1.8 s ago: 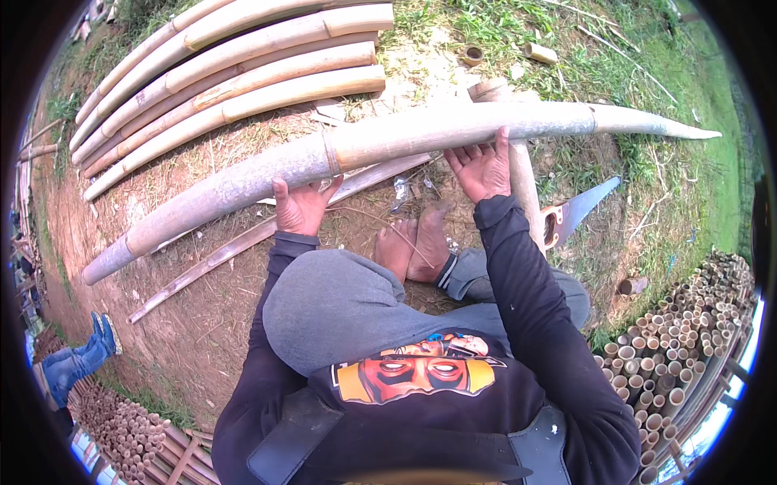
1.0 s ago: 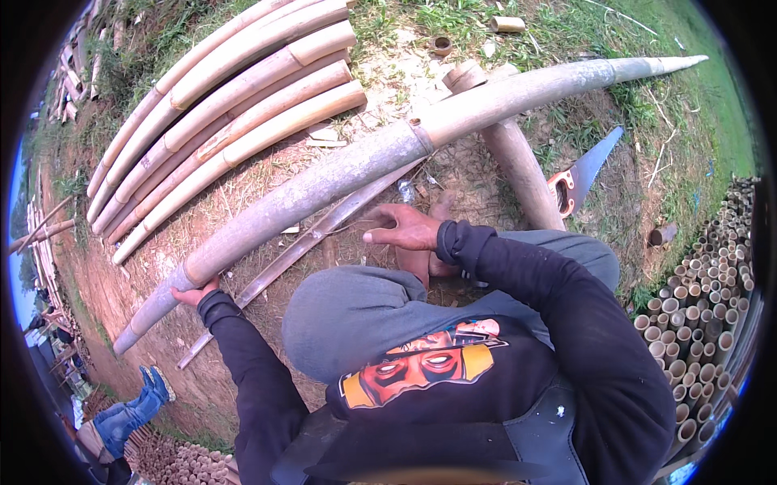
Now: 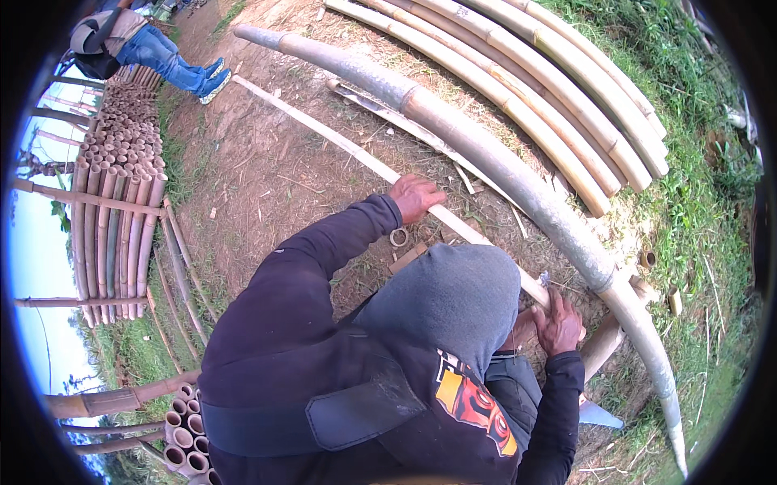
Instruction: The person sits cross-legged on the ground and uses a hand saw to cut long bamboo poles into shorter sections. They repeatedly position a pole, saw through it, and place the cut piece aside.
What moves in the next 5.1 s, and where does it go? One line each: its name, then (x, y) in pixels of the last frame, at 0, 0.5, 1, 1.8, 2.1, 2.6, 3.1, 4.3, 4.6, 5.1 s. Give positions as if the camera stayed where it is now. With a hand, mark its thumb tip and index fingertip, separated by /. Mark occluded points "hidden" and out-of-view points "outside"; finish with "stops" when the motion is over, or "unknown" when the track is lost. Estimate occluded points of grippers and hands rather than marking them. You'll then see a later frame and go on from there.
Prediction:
long thick grey bamboo pole: (522, 184) (522, 184) (530, 192) (525, 183) (523, 188) (530, 198) (556, 230) (556, 212) stops
split bamboo measuring strip: (407, 188) (417, 113) (444, 95) (424, 100) (431, 103) (442, 103) (501, 133) (506, 150) (500, 140) (439, 97)
left hand: (428, 203)/(439, 199) (440, 141)/(438, 113) (437, 102)/(449, 105) (429, 115)/(438, 123) (447, 110)/(438, 112) (444, 110)/(422, 104) (542, 195)/(552, 174) (544, 192)/(555, 169) (549, 197)/(563, 177) (550, 211)/(562, 189)
right hand: (534, 313)/(553, 288) (565, 315)/(585, 295) (568, 335)/(588, 321) (566, 248)/(583, 230) (561, 233)/(579, 217) (562, 215)/(580, 199) (554, 215)/(571, 200) (573, 367)/(572, 376) (592, 376)/(588, 388) (576, 242)/(596, 217)

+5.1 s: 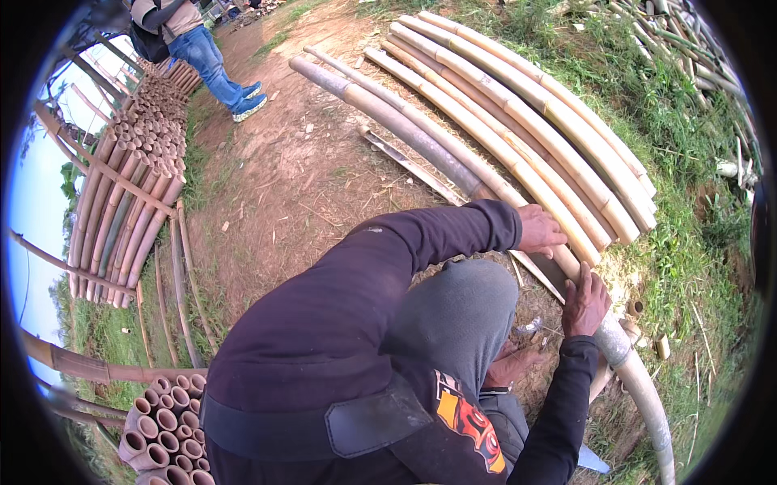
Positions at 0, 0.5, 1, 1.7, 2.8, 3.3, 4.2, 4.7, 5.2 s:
split bamboo measuring strip: (461, 152) (458, 153) (466, 160) (482, 175) (474, 160) (475, 160) (474, 160) (480, 162) (452, 183)
hand saw with orange handle: (590, 460) (590, 460) (590, 460) (576, 453) (601, 386) (590, 376) (595, 372) (581, 377) (591, 380)
left hand: (546, 258)/(557, 240) (542, 242)/(546, 228) (544, 244)/(551, 228) (541, 236)/(551, 219) (542, 230)/(553, 212) (544, 232)/(555, 213) (544, 232)/(555, 214) (544, 235)/(554, 216) (503, 270)/(525, 253)
right hand: (568, 286)/(587, 263) (568, 266)/(579, 245) (567, 268)/(579, 248) (561, 423)/(554, 436) (541, 378)/(552, 378) (537, 363)/(544, 364) (547, 358)/(550, 357) (542, 363)/(547, 362) (543, 401)/(549, 401)

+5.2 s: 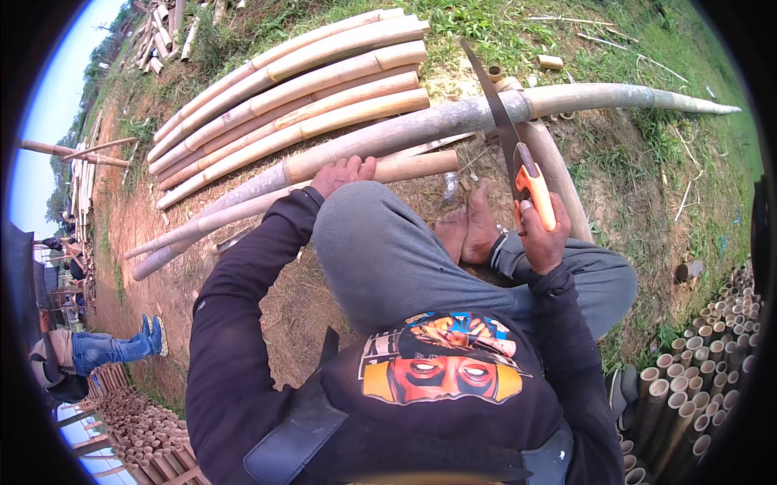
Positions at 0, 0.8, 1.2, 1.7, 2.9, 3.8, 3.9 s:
long thick grey bamboo pole: (407, 131) (428, 129) (447, 132) (452, 118) (454, 120) stops
split bamboo measuring strip: (279, 199) (308, 222) stops
hand saw with orange handle: (510, 145) (566, 148) (562, 133) (528, 141) (522, 151) (512, 120) (512, 120)
left hand: (373, 190)/(369, 161) (283, 164)/(299, 162) (321, 154)/(337, 151) (436, 159)/(424, 138) (416, 150)/(407, 118) stops
right hand: (523, 206)/(527, 198) (569, 213)/(574, 203) (569, 198)/(574, 187) (545, 204)/(553, 190) (547, 206)/(555, 188) (537, 159)/(539, 147) (538, 166)/(541, 153)

